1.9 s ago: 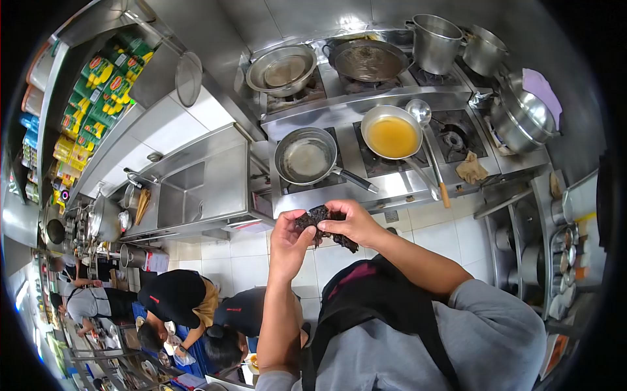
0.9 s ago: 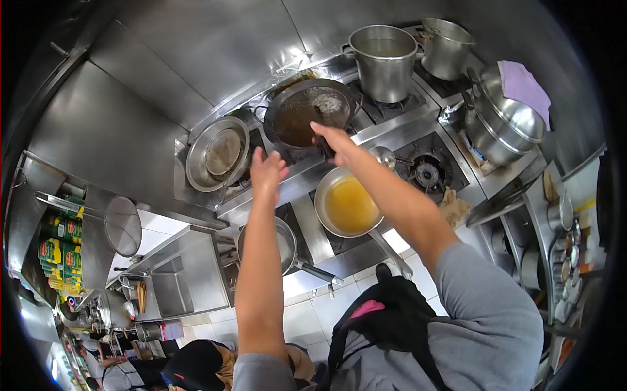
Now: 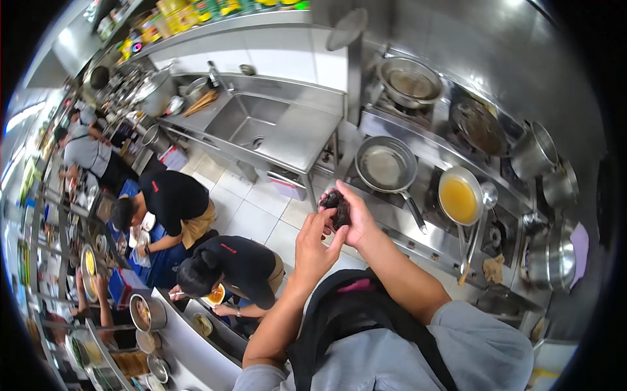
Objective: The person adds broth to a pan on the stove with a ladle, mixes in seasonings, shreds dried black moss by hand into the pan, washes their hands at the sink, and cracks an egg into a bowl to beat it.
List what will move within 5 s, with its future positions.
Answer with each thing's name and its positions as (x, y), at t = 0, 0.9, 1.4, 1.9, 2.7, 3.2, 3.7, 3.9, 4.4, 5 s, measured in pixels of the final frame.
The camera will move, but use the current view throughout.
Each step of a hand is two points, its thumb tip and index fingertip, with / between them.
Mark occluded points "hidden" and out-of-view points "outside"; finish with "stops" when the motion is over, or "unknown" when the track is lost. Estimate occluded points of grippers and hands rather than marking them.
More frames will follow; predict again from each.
clump of dried black moss: (336, 207) (258, 160) (281, 232) (324, 293) (498, 244) (498, 214) (485, 210) (478, 207) (461, 201) (378, 322)
left hand: (343, 228)/(336, 209) (240, 163)/(244, 158) (265, 235)/(271, 230) (320, 295)/(319, 289) (492, 238)/(490, 237) (492, 209)/(492, 206) (477, 121)/(474, 113) (484, 126)/(480, 111) (454, 215)/(442, 203) (334, 359)/(329, 358)
right hand: (341, 179)/(334, 191) (262, 148)/(259, 148) (288, 219)/(285, 212) (323, 291)/(321, 289) (499, 244)/(497, 239) (498, 215)/(499, 215) (502, 131)/(502, 138) (498, 122)/(499, 123) (468, 202)/(463, 190) (359, 318)/(368, 320)

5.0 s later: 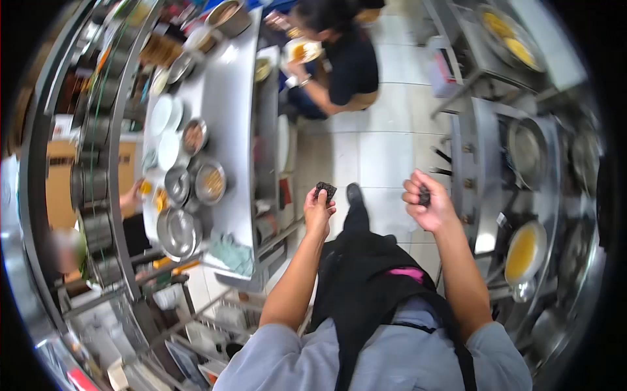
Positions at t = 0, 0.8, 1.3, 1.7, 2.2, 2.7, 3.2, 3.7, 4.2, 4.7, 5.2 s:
clump of dried black moss: (424, 196) (398, 152) (451, 76) (501, 51) (482, 14) (468, 12) (466, 13) (464, 15) (462, 16) hidden hidden
left hand: (325, 189)/(321, 185) (278, 215)/(281, 215) (391, 124)/(388, 129) outside outside outside outside outside outside outside outside
right hand: (421, 168)/(423, 182) (361, 102)/(367, 110) (465, 26)/(462, 25) (498, 2)/(497, 1) outside outside outside outside outside (472, 2)/(470, 8) (486, 5)/(485, 7)

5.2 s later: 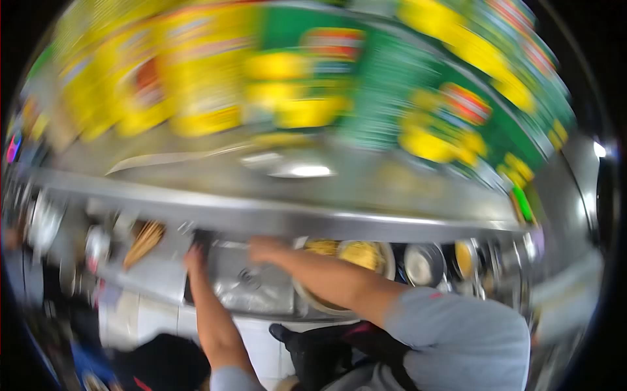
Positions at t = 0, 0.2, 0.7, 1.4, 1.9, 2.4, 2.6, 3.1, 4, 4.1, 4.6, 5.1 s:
green stove lighter: (522, 203) (522, 203) (522, 203) (522, 203) hidden hidden hidden hidden hidden (507, 303) (461, 279) (487, 316)
left hand: (198, 244)/(198, 242) (216, 279)/(212, 272) (319, 357)/(312, 350) (422, 361)/(418, 361) (417, 376)/(412, 378) (469, 323)/(463, 320) (544, 255)/(545, 245) (511, 185)/(497, 160) (510, 313)/(511, 312) (497, 317)/(495, 315) (463, 283)/(460, 281) (486, 317)/(482, 315)
right hand: (251, 248)/(254, 251) (294, 268)/(289, 267) (470, 303)/(471, 299) (490, 286)/(491, 287) (491, 257)/(489, 257) (461, 310)/(461, 311) (441, 310)/(439, 312) (434, 294)/(435, 296) (438, 300)/(432, 303) (441, 306)/(434, 308) (476, 293)/(469, 296) (472, 315)/(469, 317)

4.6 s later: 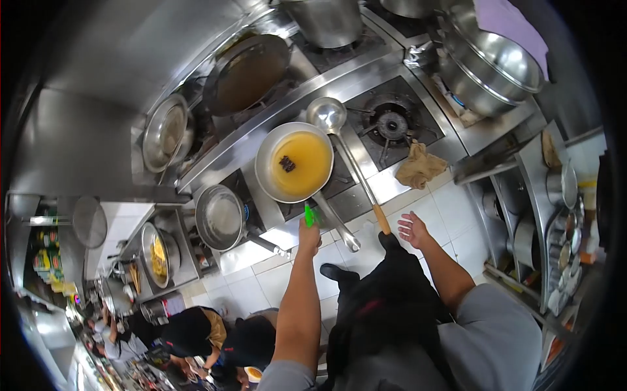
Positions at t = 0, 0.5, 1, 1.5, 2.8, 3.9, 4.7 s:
green stove lighter: (309, 215) (248, 322) (69, 283) hidden hidden hidden hidden
left hand: (317, 220)/(313, 217) (250, 323)/(238, 318) (95, 289)/(91, 288) (248, 347)/(240, 337) outside outside outside
right hand: (411, 210)/(401, 215) (438, 236)/(437, 239) (383, 249)/(384, 250) (412, 242)/(415, 245) (316, 286)/(316, 280) (315, 353)/(308, 351) outside

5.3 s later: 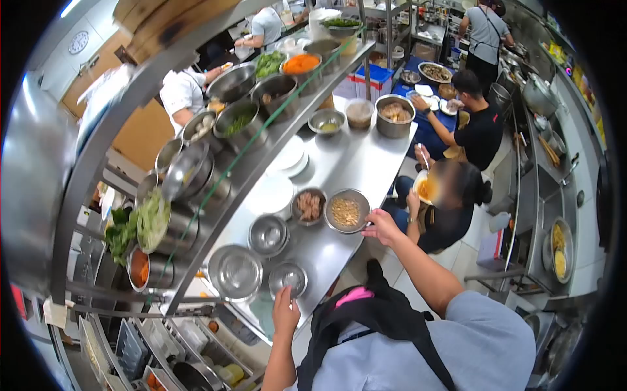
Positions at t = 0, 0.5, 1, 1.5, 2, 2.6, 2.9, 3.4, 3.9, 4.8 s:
steel bowl of tan chopped bits: (347, 211) (349, 176) stops
white egg: hidden hidden hidden hidden (332, 249) (255, 339) (249, 337) (269, 300) (284, 281) (270, 285)
left hand: (294, 297)/(291, 285) (329, 52)/(329, 50) (298, 43)/(283, 36) (304, 32)/(296, 24) (333, 255)/(332, 238) (256, 339)/(249, 336) (252, 337)/(244, 333) (271, 305)/(261, 295) (285, 289)/(279, 275) (274, 294)/(258, 282)
right hand: (366, 215)/(369, 213) (363, 179)/(366, 179) (387, 206)/(387, 207) (385, 207)/(384, 208) (372, 218)/(371, 219) (330, 280)/(331, 279) (321, 292)/(322, 290) (271, 298)/(275, 291) (285, 287)/(292, 276) (276, 285)/(273, 273)

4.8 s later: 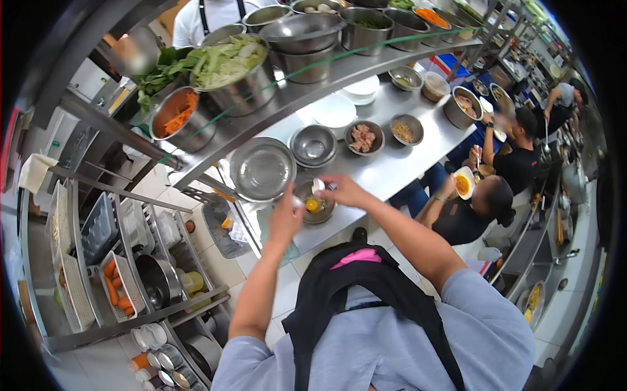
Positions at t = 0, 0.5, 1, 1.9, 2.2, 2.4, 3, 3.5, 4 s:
white egg: (307, 194) (213, 241) hidden hidden hidden hidden hidden hidden hidden
left hand: (305, 205)/(294, 185) (218, 242)/(203, 236) (188, 198)/(179, 196) (139, 137)/(138, 137) (147, 140)/(152, 135) (145, 135)/(148, 130) (202, 244)/(197, 228) (313, 212)/(308, 213) (315, 212)/(313, 210)
right hand: (316, 195)/(315, 182) (318, 214)/(319, 204) (347, 212)/(345, 206) (354, 216)/(353, 214) (359, 217)/(357, 216) (353, 215)/(352, 214) (349, 207)/(347, 208) (332, 204)/(335, 204) (338, 204)/(341, 203)

